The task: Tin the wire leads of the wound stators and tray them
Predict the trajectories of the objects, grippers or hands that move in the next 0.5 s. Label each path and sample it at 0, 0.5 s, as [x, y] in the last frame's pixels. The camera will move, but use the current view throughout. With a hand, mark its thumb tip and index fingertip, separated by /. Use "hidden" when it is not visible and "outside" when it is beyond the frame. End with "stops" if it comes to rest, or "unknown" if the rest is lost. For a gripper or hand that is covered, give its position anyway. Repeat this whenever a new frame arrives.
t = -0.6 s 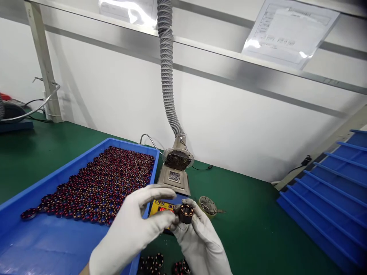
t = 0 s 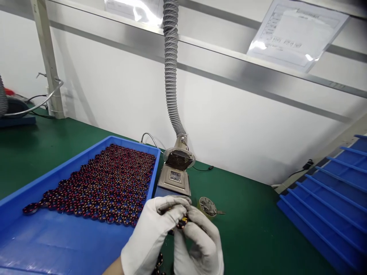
left hand: [186, 204]/[184, 199] [174, 200]/[169, 195]

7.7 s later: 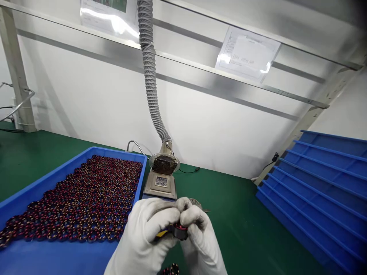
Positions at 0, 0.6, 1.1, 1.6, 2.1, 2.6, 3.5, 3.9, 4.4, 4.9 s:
wire-wound ring stator: [180, 230] [173, 217] [165, 220] [165, 222] [163, 223] [164, 222] [162, 220] [164, 213] [165, 220] [163, 220]
left hand: [177, 231]/[179, 216] [155, 219]/[167, 212] [161, 213]/[163, 217] [155, 206]/[156, 207] [163, 220]/[166, 220] [154, 218]/[160, 218] [145, 209]/[147, 201] [147, 212]/[149, 214] [151, 199]/[152, 194] [160, 211]/[159, 198]
right hand: [193, 226]/[186, 226] [161, 223]/[166, 204] [167, 220]/[166, 209] [169, 221]/[165, 211] [170, 221]/[165, 210] [170, 221]/[166, 210] [168, 222]/[166, 210] [163, 220]/[172, 210] [163, 225]/[167, 225] [163, 226]/[168, 224]

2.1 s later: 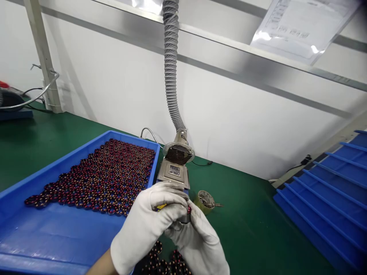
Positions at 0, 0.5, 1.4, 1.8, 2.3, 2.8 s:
wire-wound ring stator: [185, 213] [186, 212] [184, 210] [186, 203] [186, 210] [185, 210]
left hand: [186, 210]/[190, 211] [176, 206]/[183, 208] [167, 196]/[170, 189] [170, 200]/[174, 202] [175, 187]/[174, 182] [184, 201]/[182, 187]
right hand: [193, 212]/[186, 199] [193, 212]/[186, 199] [192, 213]/[187, 200] [183, 209]/[192, 201] [182, 214]/[190, 216] [182, 215]/[192, 215]

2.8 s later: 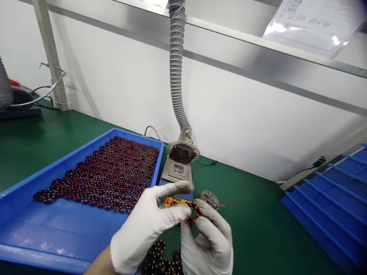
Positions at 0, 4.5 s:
wire-wound ring stator: [192, 212] [189, 156]
right hand: [188, 216]/[199, 219] [189, 159]/[184, 153]

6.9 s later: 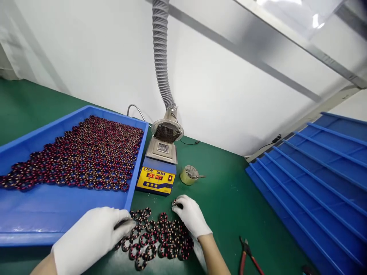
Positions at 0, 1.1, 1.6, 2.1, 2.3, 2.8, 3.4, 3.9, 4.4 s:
wire-wound ring stator: [177, 205] [185, 174] [181, 173] [179, 176] [182, 178] [178, 180] [175, 177] [177, 175] [172, 176]
left hand: [133, 220]/[122, 233] [175, 173]/[185, 166] [167, 160]/[169, 155] [169, 176]/[173, 160] [177, 185]/[191, 171] [171, 180]/[179, 180] [165, 154]/[165, 153] [174, 166]/[171, 153] [170, 163]/[168, 154]
right hand: [176, 208]/[173, 208] [198, 174]/[191, 161] [188, 174]/[181, 164] [187, 175]/[179, 167] [189, 177]/[181, 167] [184, 180]/[180, 171] [173, 178]/[176, 184] [172, 178]/[178, 185] [170, 181]/[174, 186]

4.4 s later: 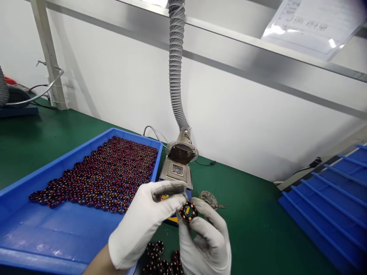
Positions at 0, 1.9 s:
wire-wound ring stator: [188, 212] [190, 155]
right hand: [186, 216]/[191, 224] [187, 155]/[188, 156]

